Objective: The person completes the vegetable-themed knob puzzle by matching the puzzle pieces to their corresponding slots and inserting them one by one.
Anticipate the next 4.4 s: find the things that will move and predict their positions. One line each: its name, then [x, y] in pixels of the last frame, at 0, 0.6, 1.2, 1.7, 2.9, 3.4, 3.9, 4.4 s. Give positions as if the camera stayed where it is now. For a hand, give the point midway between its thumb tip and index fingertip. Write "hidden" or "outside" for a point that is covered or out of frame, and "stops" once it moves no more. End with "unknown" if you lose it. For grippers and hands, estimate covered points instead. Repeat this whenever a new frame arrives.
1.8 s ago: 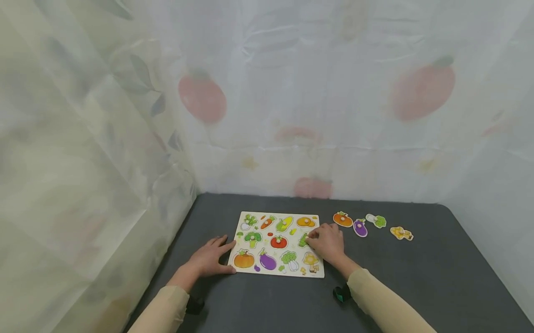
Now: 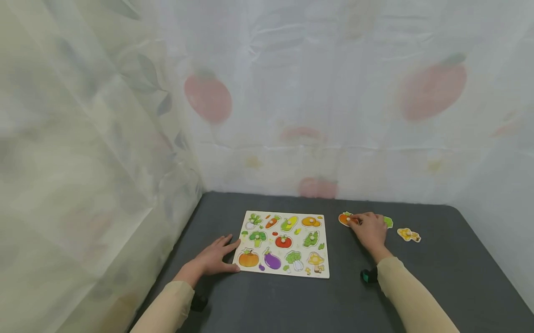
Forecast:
orange pumpkin puzzle piece: [349, 219] [348, 219] [348, 219] [348, 219] [266, 252] [251, 256] stops
right hand: [347, 221] [346, 221] [346, 220] [345, 219] [261, 253] [245, 257] [242, 259] [241, 260]

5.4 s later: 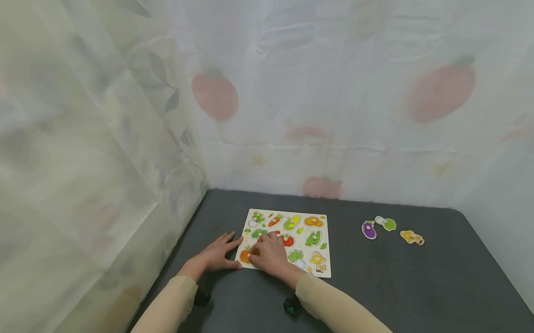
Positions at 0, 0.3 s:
right hand: [244, 257] [256, 243]

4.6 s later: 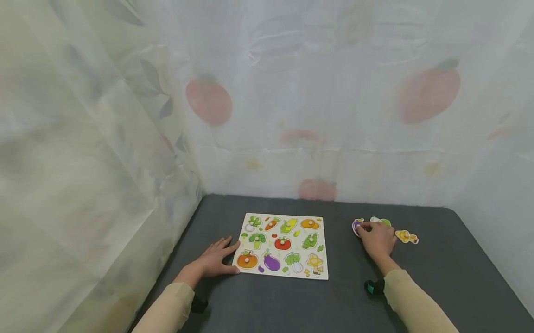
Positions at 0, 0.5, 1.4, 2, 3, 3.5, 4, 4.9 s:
purple eggplant puzzle piece: [359, 228] [325, 228] [303, 237] [293, 245] [272, 259] stops
right hand: [356, 227] [321, 229] [298, 240] [287, 246] [267, 259] [264, 262] stops

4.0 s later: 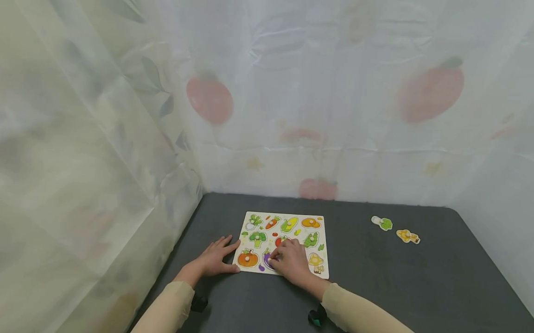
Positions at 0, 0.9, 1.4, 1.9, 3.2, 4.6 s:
right hand: [263, 263] [263, 262] [264, 262] [263, 264] [336, 229] [382, 228]

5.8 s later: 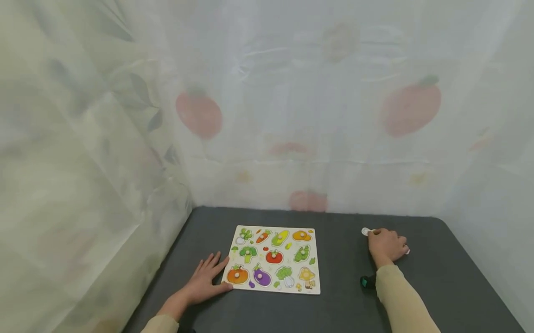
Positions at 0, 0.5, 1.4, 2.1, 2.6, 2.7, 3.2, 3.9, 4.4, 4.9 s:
green and white cabbage puzzle piece: [370, 233] [362, 233] [346, 254] [346, 255] [346, 255] [345, 253] [323, 253] [292, 271] [286, 275] [284, 276]
right hand: [372, 235] [360, 235] [343, 256] [343, 258] [343, 257] [342, 256] [320, 256] [288, 272] [282, 276] [281, 278]

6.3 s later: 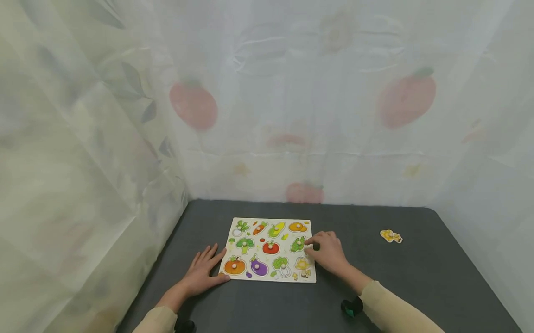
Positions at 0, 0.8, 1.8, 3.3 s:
right hand: [300, 249] [380, 235] [388, 236] [383, 239]

